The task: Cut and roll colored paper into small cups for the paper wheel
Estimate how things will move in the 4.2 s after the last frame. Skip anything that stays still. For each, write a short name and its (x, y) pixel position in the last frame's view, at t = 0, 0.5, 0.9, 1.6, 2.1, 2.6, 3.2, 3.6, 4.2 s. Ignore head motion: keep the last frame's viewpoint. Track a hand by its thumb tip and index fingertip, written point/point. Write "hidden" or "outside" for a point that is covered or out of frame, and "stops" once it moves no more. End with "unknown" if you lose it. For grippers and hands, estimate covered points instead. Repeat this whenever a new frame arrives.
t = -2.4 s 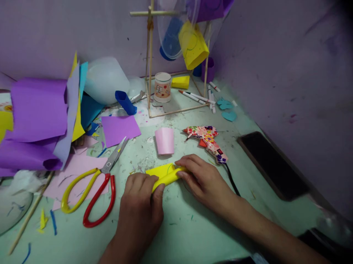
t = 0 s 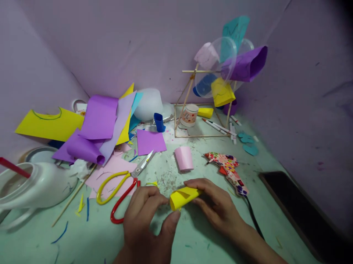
yellow paper piece with curved cutout: (183, 197) (179, 195) (187, 195) (182, 215) (190, 215) (200, 228) (205, 222) (205, 209) (206, 209)
left hand: (168, 206)/(167, 204) (167, 202)/(171, 204) (168, 214)/(164, 194) (165, 201)/(166, 206) (169, 242)/(186, 234) (175, 255)/(199, 243) (188, 248)/(200, 235) (190, 225)/(193, 224) (189, 215)/(189, 210)
right hand: (195, 198)/(188, 186) (193, 201)/(183, 189) (193, 201)/(186, 189) (189, 228)/(183, 232) (202, 238)/(190, 239) (225, 247)/(209, 250) (223, 248)/(215, 237) (222, 224)/(218, 209) (232, 230)/(217, 212)

